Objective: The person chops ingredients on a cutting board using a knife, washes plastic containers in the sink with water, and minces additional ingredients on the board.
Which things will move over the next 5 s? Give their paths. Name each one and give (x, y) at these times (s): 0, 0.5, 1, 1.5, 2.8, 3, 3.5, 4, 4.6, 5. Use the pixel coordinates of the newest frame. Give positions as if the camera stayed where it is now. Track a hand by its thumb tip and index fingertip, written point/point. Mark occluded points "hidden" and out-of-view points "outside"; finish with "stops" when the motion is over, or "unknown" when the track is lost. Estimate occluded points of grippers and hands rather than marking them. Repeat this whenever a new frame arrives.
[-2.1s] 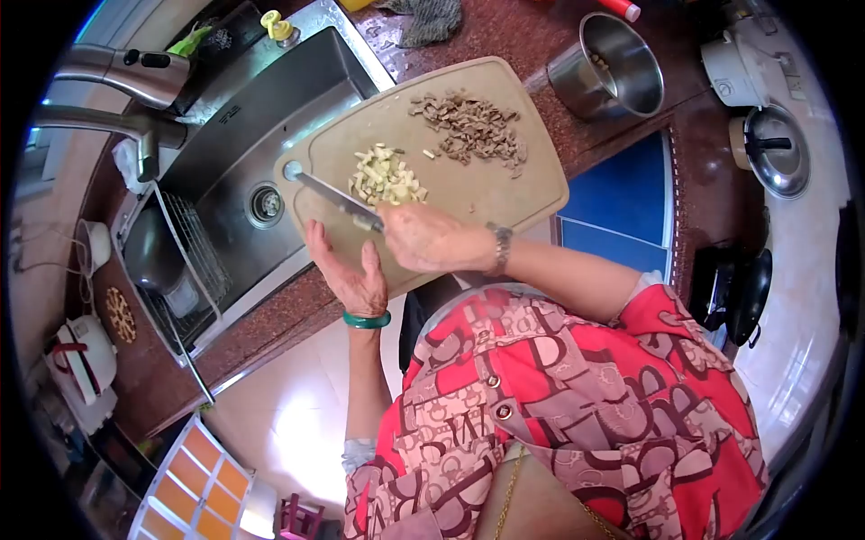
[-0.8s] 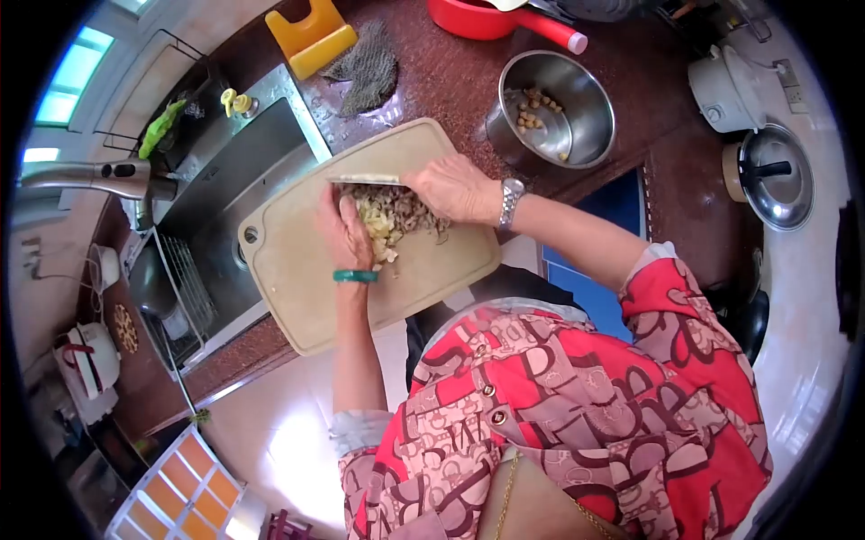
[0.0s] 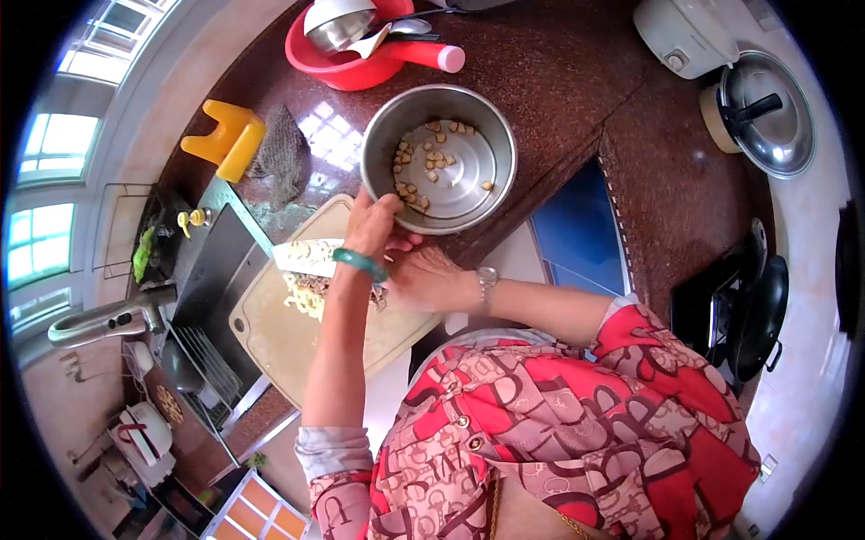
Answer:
kitchen knife with black handle: (331, 259) (355, 265) stops
stainless steel pot: (438, 159) (268, 244) (263, 303) (251, 325) (234, 311) (228, 314) (220, 322) (226, 316) (211, 328) (212, 330)
pile of pale yellow diced pieces: (308, 286) (349, 310) stops
bunch of small tan food chunks: (424, 162) hidden hidden hidden hidden hidden (285, 348) (299, 351) (282, 354) (287, 353)
left hand: (396, 201)/(395, 188) (283, 294)/(286, 281) (276, 343)/(273, 325) (263, 359)/(252, 340) (253, 344)/(216, 335) (250, 346)/(213, 339) (244, 351)/(209, 350) (250, 355)/(221, 348) (227, 360)/(201, 357) (231, 367)/(205, 363)
right hand: (389, 283)/(384, 269) (380, 262)/(371, 259) (258, 294)/(250, 278) (242, 325)/(235, 311) (266, 328)/(249, 315) (276, 336)/(257, 328) (299, 347)/(288, 340) (242, 328)/(227, 323) (301, 352)/(289, 345) (243, 313)/(235, 303)

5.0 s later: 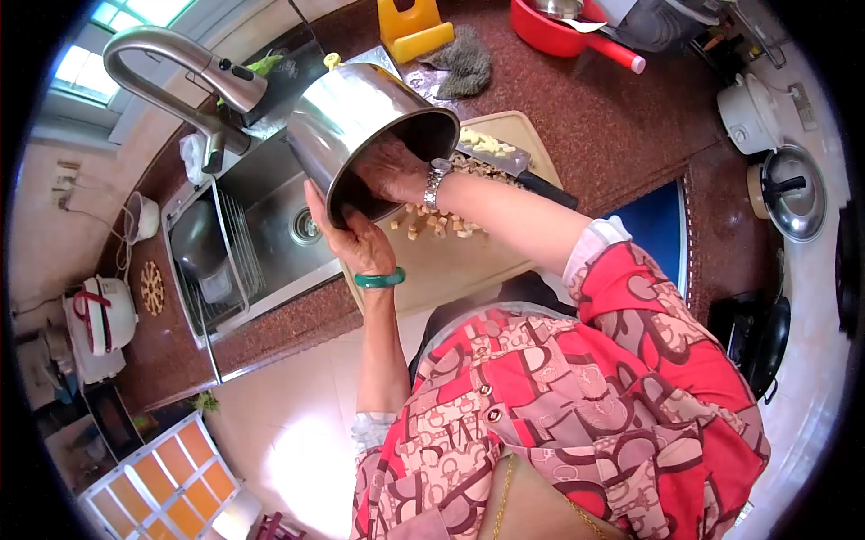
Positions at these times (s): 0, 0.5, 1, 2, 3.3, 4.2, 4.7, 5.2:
kitchen knife with black handle: (512, 166) (512, 166) (512, 166) (512, 166) (505, 186) (468, 203) stops
stainless steel pot: (370, 138) (350, 150) (541, 95) (582, 114) stops
bunch of small tan food chunks: (432, 221) (432, 221) (443, 206) hidden (439, 212) (435, 213) (441, 213) (443, 213)
left hand: (351, 201)/(306, 188) (330, 209)/(294, 188) (418, 179)/(403, 154) (444, 195)/(437, 182) (424, 211)/(421, 202) (421, 210)/(415, 199) (426, 206)/(421, 195) (428, 203)/(423, 194)
right hand: (358, 173)/(350, 161) (424, 201)/(427, 180) (569, 133)/(562, 136) (611, 144)/(603, 154) (532, 197)/(526, 186) (489, 222)/(487, 207) (495, 237)/(491, 220) (493, 229)/(492, 216)

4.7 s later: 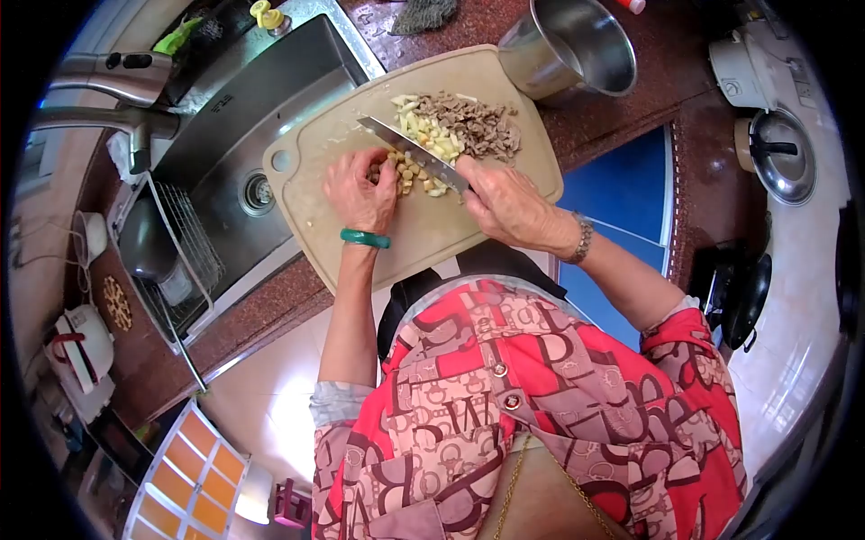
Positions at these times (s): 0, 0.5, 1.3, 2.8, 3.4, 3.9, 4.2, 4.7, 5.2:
kitchen knife with black handle: (439, 167) (436, 163) (422, 164) (410, 162) (407, 164) (406, 169) (405, 166) (383, 162) (398, 176)
bunch of small tan food chunks: (406, 170) (408, 169) (403, 175) (399, 172) (396, 174) (385, 178) (387, 173) (386, 156) (390, 164)
left hand: (387, 165)/(380, 153) (389, 160)/(382, 150) (384, 166)/(381, 163) (374, 165)/(369, 161) (375, 167)/(371, 165) (376, 194)/(357, 174) (388, 188)/(366, 172) (380, 182)/(376, 172) (383, 188)/(373, 179)
right hand: (474, 198)/(469, 178) (471, 188)/(469, 173) (455, 190)/(454, 174) (444, 185)/(443, 170) (436, 183)/(436, 171) (438, 190)/(439, 175) (443, 192)/(442, 180) (412, 180)/(407, 165) (435, 198)/(437, 189)

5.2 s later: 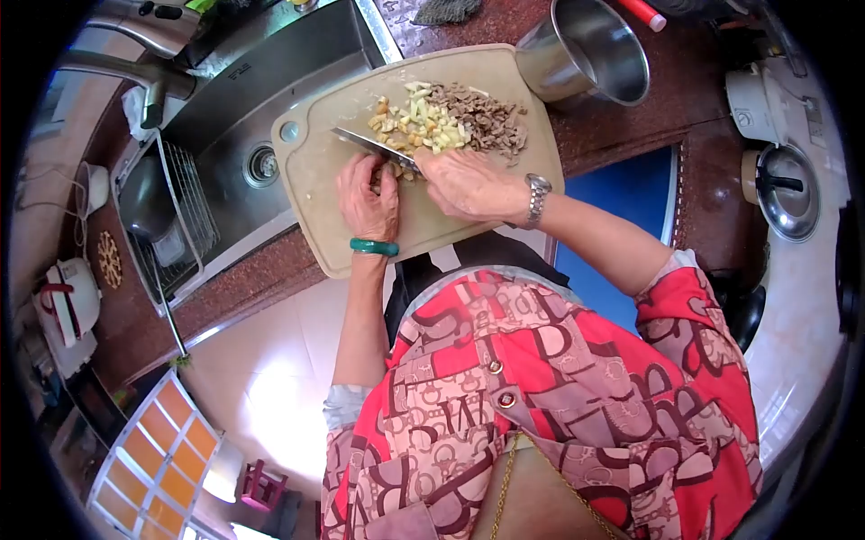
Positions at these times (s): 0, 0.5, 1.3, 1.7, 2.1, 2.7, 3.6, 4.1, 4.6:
kitchen knife with black handle: (403, 159) (398, 160) (391, 163) (390, 167) (367, 165) (370, 172) (368, 159) (380, 196) (353, 189)
left hand: (387, 169)/(378, 159) (376, 180)/(368, 165) (375, 178)/(371, 169) (369, 187)/(364, 179) (373, 183)/(368, 179) (366, 185)/(365, 182) (359, 190)/(358, 181) (364, 207)/(359, 205) (363, 212)/(360, 210)
right hand: (437, 183)/(439, 175) (430, 178)/(431, 166) (420, 185)/(421, 178) (419, 182)/(417, 169) (401, 183)/(402, 175) (401, 186)/(398, 173) (389, 172)/(388, 165) (412, 211)/(409, 198) (380, 203)/(378, 193)

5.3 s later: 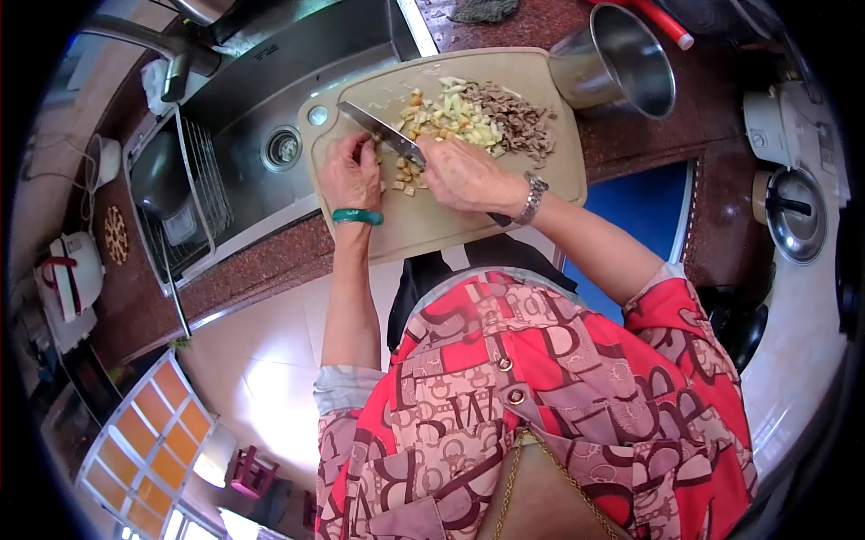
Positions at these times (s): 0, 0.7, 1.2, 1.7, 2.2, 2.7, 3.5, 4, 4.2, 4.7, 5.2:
kitchen knife with black handle: (409, 148) (404, 148) (450, 126) (450, 136) (459, 128) (450, 145) (420, 135) (496, 121) (495, 124) (495, 122) (418, 195)
bunch of small tan food chunks: (416, 138) (416, 138) (422, 152) (422, 153) (424, 148) (409, 156) (421, 148) (420, 121) (452, 115) (456, 118) (437, 133)
left hand: (367, 142)/(364, 138) (372, 142)/(367, 139) (404, 112)/(398, 105) (393, 115)/(392, 113) (406, 100)/(399, 85) (381, 135)/(374, 135) (404, 150)/(405, 141) (460, 127)/(455, 118) (445, 128)/(442, 124) (460, 124)/(459, 112) (363, 182)/(354, 184)
right hand: (433, 170)/(432, 157) (429, 172)/(429, 160) (469, 157)/(469, 141) (470, 163)/(474, 146) (478, 156)/(475, 142) (469, 173)/(471, 157) (439, 158)/(440, 149) (513, 147)/(514, 138) (514, 156)/(516, 144) (511, 154)/(517, 144) (442, 211)/(437, 200)

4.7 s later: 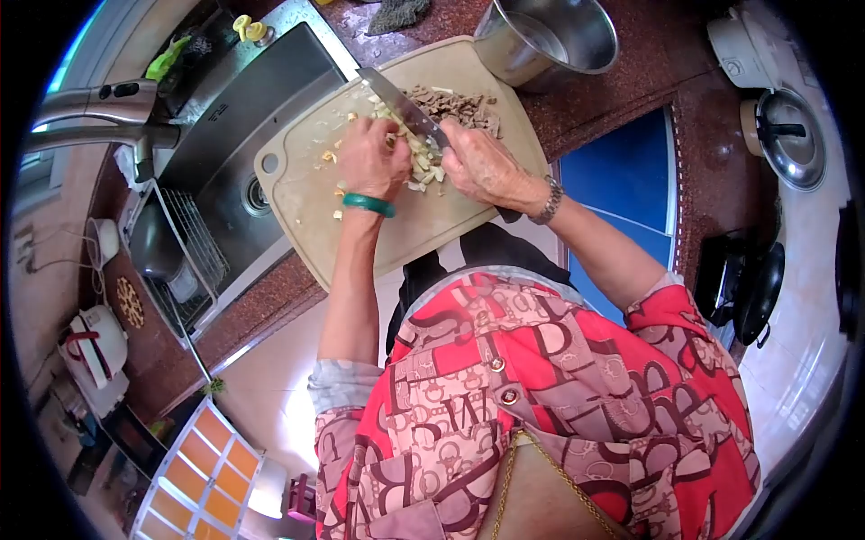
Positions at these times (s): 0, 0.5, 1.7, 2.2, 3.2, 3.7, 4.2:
kitchen knife with black handle: (424, 127) (371, 216) (360, 177) (411, 136) (407, 156) (404, 161) (394, 149)
bunch of small tan food chunks: (378, 138) (359, 159) (359, 159) (357, 145) (359, 150) (361, 153) (356, 146)
left hand: (396, 137)/(393, 125) (325, 213)/(319, 217) (350, 200)/(347, 196) (395, 166)/(393, 156) (385, 173)/(379, 154) (387, 175)/(379, 164) (384, 173)/(382, 168)
right hand: (448, 154)/(453, 142) (396, 226)/(391, 216) (391, 195)/(386, 183) (439, 155)/(438, 145) (434, 177)/(433, 163) (433, 187)/(430, 171) (418, 174)/(421, 163)

